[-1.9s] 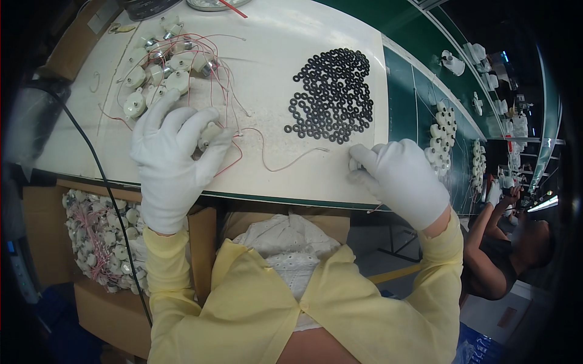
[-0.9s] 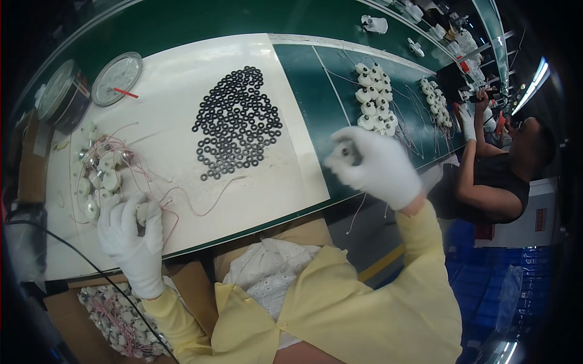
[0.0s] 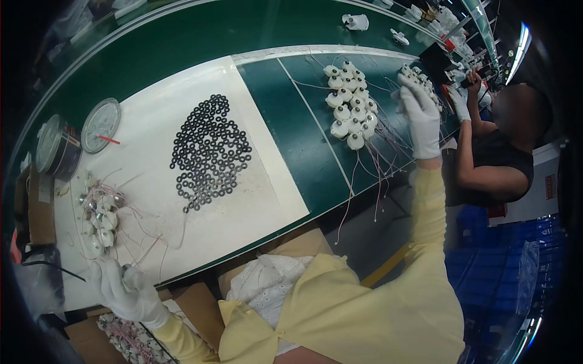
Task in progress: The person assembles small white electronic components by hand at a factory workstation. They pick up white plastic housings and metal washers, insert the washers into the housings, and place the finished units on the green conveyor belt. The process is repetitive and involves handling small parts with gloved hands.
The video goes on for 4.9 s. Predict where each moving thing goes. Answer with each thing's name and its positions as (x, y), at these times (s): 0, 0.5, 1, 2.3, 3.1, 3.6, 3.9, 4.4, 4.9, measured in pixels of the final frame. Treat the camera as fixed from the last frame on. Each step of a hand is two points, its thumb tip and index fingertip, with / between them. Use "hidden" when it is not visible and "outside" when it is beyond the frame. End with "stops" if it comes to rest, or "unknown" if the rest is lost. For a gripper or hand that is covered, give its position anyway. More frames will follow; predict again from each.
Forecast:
white geared motor with wires: (130, 279) (234, 265) (321, 227) (263, 166) (224, 161) (237, 178) (280, 160) (330, 160) (394, 102)
black washer: hidden hidden hidden hidden hidden hidden (306, 153) (325, 165) (349, 137)
left hand: (125, 263)/(111, 255) (209, 207)/(196, 184) (123, 195)/(114, 176) (141, 212)/(131, 191) (138, 219)/(128, 205) (141, 222)/(133, 205) (139, 221)/(127, 202) (141, 227)/(127, 207) (133, 232)/(119, 213)
right hand: (401, 94)/(394, 79) (265, 185)/(250, 248) (312, 187)/(285, 198) (291, 149)/(277, 146) (259, 157)/(267, 146) (273, 172)/(288, 166) (314, 149)/(315, 138) (321, 175)/(318, 151) (386, 111)/(377, 89)

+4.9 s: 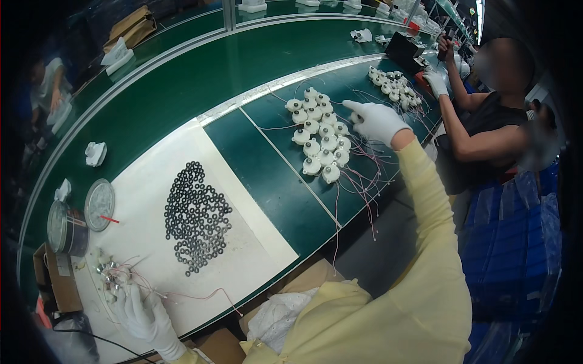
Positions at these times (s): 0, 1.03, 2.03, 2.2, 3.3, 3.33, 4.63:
white geared motor with wires: (356, 118) (341, 119) stops
white geared motor with wires: (146, 298) (146, 296) hidden hidden (196, 327) (196, 326) (280, 228)
black washer: (321, 169) (347, 118) hidden hidden hidden hidden hidden
left hand: (149, 298)/(133, 284) (148, 293)/(137, 283) (168, 295)/(152, 286) (167, 307)/(145, 296) (172, 310)/(149, 287) (174, 308)/(151, 284) (96, 233)/(91, 241)
right hand: (358, 124)/(343, 104) (372, 132)/(364, 134) (348, 262)/(329, 254) (290, 293)/(262, 290) (199, 330)/(171, 302) (200, 333)/(171, 305) (295, 213)/(257, 215)

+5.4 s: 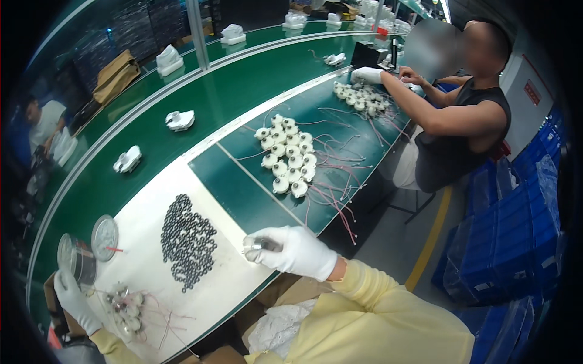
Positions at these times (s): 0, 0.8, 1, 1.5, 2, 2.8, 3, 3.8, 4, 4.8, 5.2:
white geared motor with wires: (258, 247) (256, 236) (256, 234) (289, 249) hidden hidden hidden (252, 227) (244, 227) (238, 222) (247, 232)
white geared motor with wires: hidden (89, 337) (117, 326) hidden hidden hidden hidden (163, 337) stops
left hand: (62, 269)/(61, 268) (74, 331)/(65, 316) (84, 325)/(77, 311) (130, 331)/(133, 325) (151, 336)/(157, 332) (159, 332)/(162, 331) (157, 330)/(161, 330) (161, 328)/(164, 328) stops
right hand: (247, 252)/(246, 245) (245, 241)/(256, 230) (251, 244)/(255, 230) (288, 250)/(276, 239) (389, 139)/(325, 105) (415, 104)/(419, 91) (410, 81)/(414, 60) (248, 238)/(246, 220) (248, 235)/(241, 222) (234, 229)/(226, 223) (244, 235)/(237, 232)

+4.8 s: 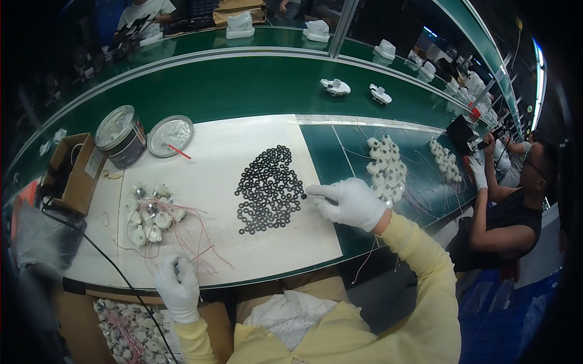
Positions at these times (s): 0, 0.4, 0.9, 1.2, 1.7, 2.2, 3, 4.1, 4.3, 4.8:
white geared motor with wires: (324, 199) (325, 211) (322, 202) (320, 197) (309, 200) (313, 191) (309, 194) (335, 176) (359, 185) (392, 224)
black washer: hidden hidden hidden hidden hidden hidden hidden (327, 169) (357, 175) hidden
right hand: (318, 203)/(311, 194) (322, 213)/(315, 207) (318, 195)/(318, 196) (318, 193)/(312, 189) (313, 204)/(304, 193) (313, 192)/(306, 185) (315, 203)/(315, 201) (340, 158)/(324, 170) (366, 156)/(343, 182) (390, 207)/(371, 227)

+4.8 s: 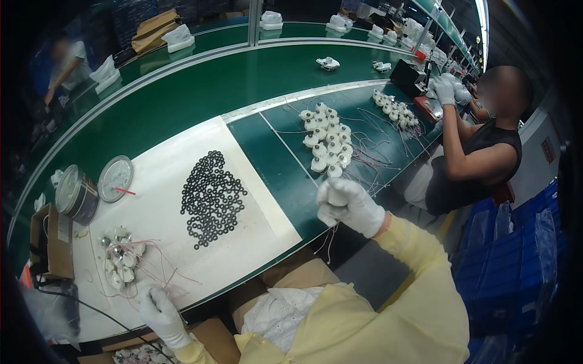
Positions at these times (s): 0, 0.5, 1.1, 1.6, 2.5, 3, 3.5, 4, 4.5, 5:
white geared motor with wires: (338, 195) (386, 141) (325, 93) (307, 102) (312, 107) hidden hidden hidden hidden hidden
white geared motor with wires: hidden hidden hidden hidden hidden (226, 271) (304, 237) (332, 235) (319, 244) (377, 198)
left hand: (152, 288)/(156, 290) (152, 291)/(157, 294) (150, 292)/(155, 298) (149, 296)/(156, 300) (139, 292)/(147, 292) (205, 257)/(198, 214) (242, 238)/(217, 206) (127, 227)/(119, 226) (129, 227)/(126, 232) (121, 271)/(105, 246)
right hand: (333, 177)/(321, 203) (396, 115)/(379, 135) (315, 89)/(320, 95) (302, 101)/(299, 101) (329, 91)/(309, 85) (240, 291)/(226, 261) (300, 243)/(285, 203) (338, 233)/(317, 197) (322, 214)/(286, 234) (389, 177)/(362, 188)

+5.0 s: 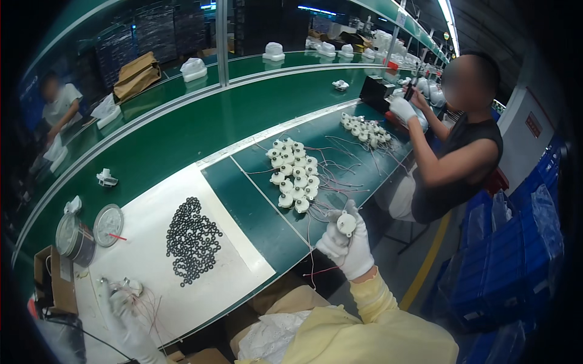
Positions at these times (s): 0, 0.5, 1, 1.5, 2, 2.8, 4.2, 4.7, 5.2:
white geared motor with wires: (346, 224) (318, 224) (244, 227) (243, 228) (237, 224) (237, 235) (337, 150) (308, 149) (310, 150)
white geared motor with wires: (118, 298) (55, 324) (137, 318) (157, 317) (157, 317) (157, 320) (148, 321) stops
left hand: (120, 305)/(104, 282) (53, 323)/(43, 305) (132, 327)/(124, 302) (163, 317)/(145, 296) (161, 318)/(145, 295) (164, 319)/(146, 297) (147, 313)/(140, 299) (144, 317)/(139, 302) (148, 314)/(144, 303)
right hand: (357, 202)/(329, 217) (321, 200)/(306, 207) (239, 227)/(239, 219) (240, 229)/(235, 222) (236, 230)/(231, 222) (241, 240)/(239, 234) (331, 140)/(333, 151) (306, 144)/(305, 140) (310, 141)/(315, 142)

